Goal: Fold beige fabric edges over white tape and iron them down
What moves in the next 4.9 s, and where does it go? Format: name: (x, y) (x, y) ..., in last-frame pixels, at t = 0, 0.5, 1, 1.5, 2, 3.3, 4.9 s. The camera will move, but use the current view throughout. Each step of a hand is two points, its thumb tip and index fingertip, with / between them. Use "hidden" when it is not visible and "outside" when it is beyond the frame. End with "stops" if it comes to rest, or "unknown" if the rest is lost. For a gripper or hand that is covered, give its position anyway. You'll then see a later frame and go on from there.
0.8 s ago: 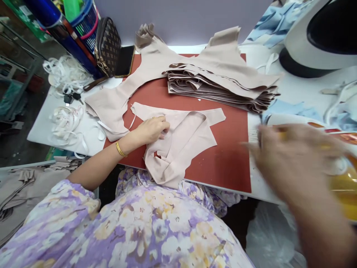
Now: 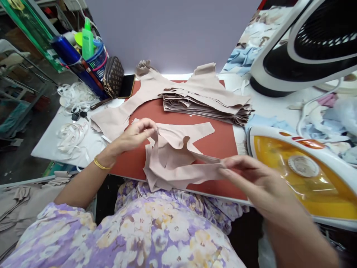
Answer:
beige underwear fabric piece: (178, 160) (210, 69) (202, 87) (206, 89) stops
beige underwear fabric piece: (181, 131) (181, 131) (181, 131) (165, 145) (180, 134) (174, 148) (183, 150)
long white tape strand: (133, 135) (133, 135) (133, 135) (133, 135) hidden (133, 126) (143, 142)
left hand: (156, 130)/(156, 132) (163, 26)/(160, 26) (158, 91)/(162, 86) (139, 124)/(138, 115) (156, 104)/(154, 102) (137, 134)/(132, 131) (180, 153)/(178, 155)
right hand: (221, 167)/(224, 168) (351, 22)/(329, 25) (260, 105)/(246, 106) (205, 127)/(214, 123) (228, 123)/(235, 125) (195, 161)/(192, 156) unknown

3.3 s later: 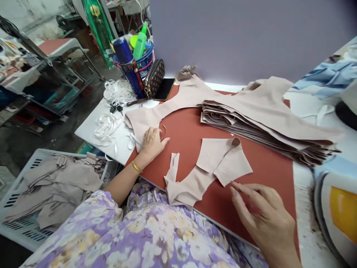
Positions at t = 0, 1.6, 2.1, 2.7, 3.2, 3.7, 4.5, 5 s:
yellow and white iron: (341, 216) hidden outside (288, 263) (281, 249) (272, 249) (276, 251) (265, 239)
long white tape strand: (164, 130) (174, 150) (173, 150) (172, 149) (170, 150) (168, 150) (166, 152) (164, 150)
short white tape strip: hidden (219, 182) (218, 182) (214, 180) (210, 177) (208, 176) (208, 175) (204, 172)
left hand: (166, 138)/(162, 134) (211, 173)/(208, 175) (211, 173)/(208, 174) (209, 173)/(208, 175) (204, 171)/(203, 172) (202, 170)/(203, 172) (202, 169)/(201, 171) (198, 166)/(199, 169)

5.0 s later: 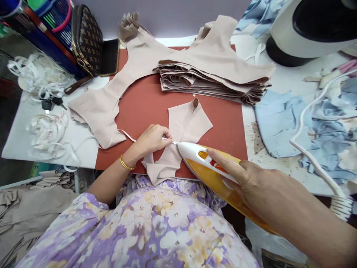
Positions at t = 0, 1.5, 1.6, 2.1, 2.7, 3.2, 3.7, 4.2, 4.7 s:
yellow and white iron: (231, 182) (201, 194) (201, 194) (223, 188) (224, 161) (229, 157) (279, 181) outside (317, 164)
beige underwear fabric piece: (183, 132) (182, 130) (182, 130) (182, 130) (182, 130) (182, 130) (182, 130) (182, 130) (176, 133)
long white tape strand: (129, 137) (123, 133) (123, 133) (132, 118) stops
left hand: (170, 140)/(171, 142) (158, 139)/(161, 140) (159, 139)/(161, 142) (151, 113)/(138, 95) (188, 150)/(183, 136) (182, 136)/(180, 129) (165, 131)/(159, 115) (160, 126)/(157, 120) (164, 128)/(166, 128)
right hand: (243, 178)/(210, 150) (205, 177)/(190, 144) (204, 177)/(191, 145) (215, 168)/(199, 144) (217, 152)/(187, 132) (206, 154)/(187, 127) (236, 149)/(214, 130) (346, 141)/(336, 117) (176, 135)/(176, 137)

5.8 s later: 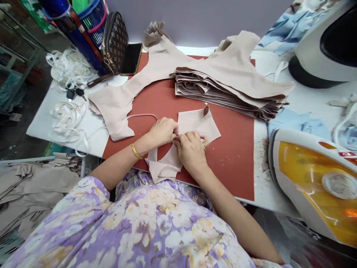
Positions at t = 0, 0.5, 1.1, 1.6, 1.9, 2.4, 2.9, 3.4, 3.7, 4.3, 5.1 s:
beige underwear fabric piece: (187, 132) (186, 138) (191, 142) (186, 149) (185, 148) (191, 149) (196, 144) (198, 141) (195, 143) stops
left hand: (173, 135)/(177, 136) (176, 136)/(177, 136) (176, 141)/(188, 146) (152, 178)/(158, 169) (156, 148)/(157, 148) (176, 156)/(175, 157) (191, 172)/(199, 160) (196, 149)/(189, 152) (191, 152)/(184, 156) (189, 153)/(182, 159) (189, 153)/(182, 159)
right hand: (178, 140)/(179, 143) (184, 149)/(184, 153) (261, 231)/(270, 243) (189, 188)/(184, 186) (177, 170)/(174, 171) (183, 173)/(185, 155) (198, 168)/(195, 168) (206, 150)/(203, 144) (203, 161)/(199, 156) (208, 169)/(206, 162) (202, 168)/(199, 161)

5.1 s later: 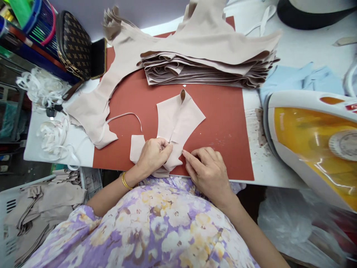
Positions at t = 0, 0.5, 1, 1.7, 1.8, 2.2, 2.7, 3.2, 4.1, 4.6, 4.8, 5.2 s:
beige underwear fabric piece: (175, 136) (175, 136) (174, 135) (175, 135) (174, 135) (175, 135) (175, 136) (175, 135) (170, 138) (158, 137) stops
left hand: (173, 145)/(167, 154) (172, 145)/(167, 154) (171, 144)/(166, 154) (172, 145)/(167, 155) (172, 144)/(166, 155) (171, 144)/(164, 154) (171, 145)/(165, 152) (170, 144)/(170, 145) (134, 148)/(127, 141) (142, 149)/(141, 155) (143, 150)/(143, 137) (157, 157)/(160, 145)
right hand: (189, 158)/(183, 152) (186, 153)/(182, 148) (179, 147)/(183, 150) (178, 148)/(182, 149) (177, 148)/(182, 150) (179, 146)/(183, 149) (179, 143)/(183, 149) (179, 143)/(183, 149) (195, 147)/(196, 146) (141, 168)/(144, 155) (153, 151)/(150, 154) (155, 148)/(166, 165)

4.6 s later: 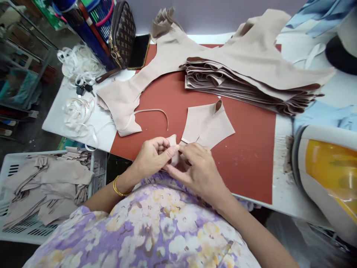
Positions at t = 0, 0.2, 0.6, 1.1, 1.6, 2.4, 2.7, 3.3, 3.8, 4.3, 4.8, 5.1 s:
left hand: (176, 146)/(170, 151) (178, 146)/(176, 134) (195, 157)/(191, 146) (191, 146)/(184, 150) (186, 145)/(180, 153) (186, 147)/(181, 153) (186, 147)/(180, 153) (186, 146)/(180, 153) (182, 141)/(179, 144) stops
right hand: (170, 164)/(173, 152) (185, 150)/(178, 152) (191, 148)/(193, 167) (241, 165)/(235, 155) (200, 159)/(196, 152) (195, 155)/(193, 146) (195, 155)/(194, 146) (196, 154)/(193, 146) (199, 153)/(194, 149) stops

